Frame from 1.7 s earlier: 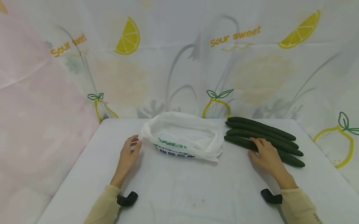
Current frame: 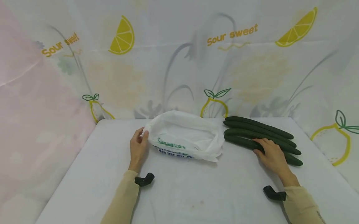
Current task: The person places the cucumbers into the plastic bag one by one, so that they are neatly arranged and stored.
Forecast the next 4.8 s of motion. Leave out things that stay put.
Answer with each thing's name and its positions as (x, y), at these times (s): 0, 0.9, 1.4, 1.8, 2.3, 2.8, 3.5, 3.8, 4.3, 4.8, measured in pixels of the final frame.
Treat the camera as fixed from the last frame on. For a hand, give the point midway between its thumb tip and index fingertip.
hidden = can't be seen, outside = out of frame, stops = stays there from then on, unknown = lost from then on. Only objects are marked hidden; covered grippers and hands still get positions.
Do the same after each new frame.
straight dark green cucumber: (264, 149) (262, 131) (261, 129) (266, 122) (269, 117) (258, 113) (234, 113) (223, 116) (210, 122) (197, 126)
right hand: (252, 146) (257, 135) (259, 131) (262, 125) (264, 120) (251, 116) (227, 116) (218, 119) (206, 125) (194, 127)

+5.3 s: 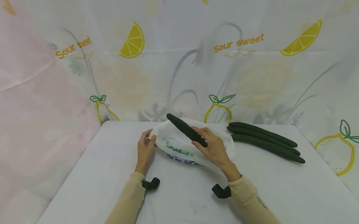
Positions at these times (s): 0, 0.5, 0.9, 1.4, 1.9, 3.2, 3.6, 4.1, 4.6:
straight dark green cucumber: (195, 136) (190, 142) (189, 145) (190, 149) (190, 149) (191, 150) (191, 151) (189, 149) (188, 148)
right hand: (189, 136) (184, 142) (183, 145) (183, 148) (183, 149) (187, 151) (192, 153) (189, 150) (196, 144)

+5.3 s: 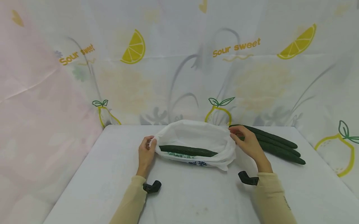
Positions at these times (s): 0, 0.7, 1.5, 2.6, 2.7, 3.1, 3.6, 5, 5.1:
curved dark green cucumber: (269, 148) (269, 148) (269, 147) (269, 148) (269, 148) (270, 143) (272, 132) (275, 117) (277, 116)
right hand: (228, 133) (250, 137) (254, 143) (253, 143) (253, 143) (258, 140) (266, 130) (273, 116) (273, 116)

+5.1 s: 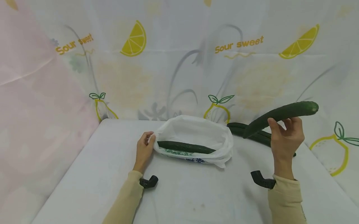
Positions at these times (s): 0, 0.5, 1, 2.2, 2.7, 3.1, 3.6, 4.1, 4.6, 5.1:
curved dark green cucumber: (278, 114) (268, 115) (251, 117) (210, 127) (204, 132) (196, 136) (193, 137) (193, 137) stops
right hand: (273, 115) (262, 114) (245, 118) (206, 130) (196, 132) (189, 136) (186, 137) (184, 137) stops

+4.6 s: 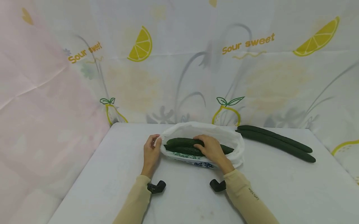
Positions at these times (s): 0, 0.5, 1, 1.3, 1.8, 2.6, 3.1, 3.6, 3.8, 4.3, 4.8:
right hand: (190, 143) (191, 142) (191, 142) (192, 142) (192, 143) (194, 143) (202, 137) (217, 129) (225, 125) (239, 123) (250, 122)

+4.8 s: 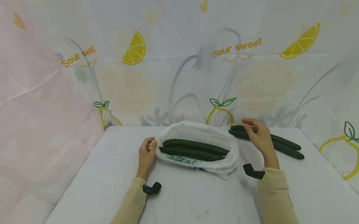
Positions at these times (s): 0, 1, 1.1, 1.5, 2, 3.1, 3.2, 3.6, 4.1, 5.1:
dark green cucumber: (268, 142) (268, 142) (268, 142) (268, 142) (268, 142) (268, 143) (268, 142) (268, 135) (266, 125) (266, 116)
right hand: (242, 122) (261, 132) (262, 133) (259, 138) (257, 139) (257, 140) (258, 139) (262, 133) (264, 125) (264, 116)

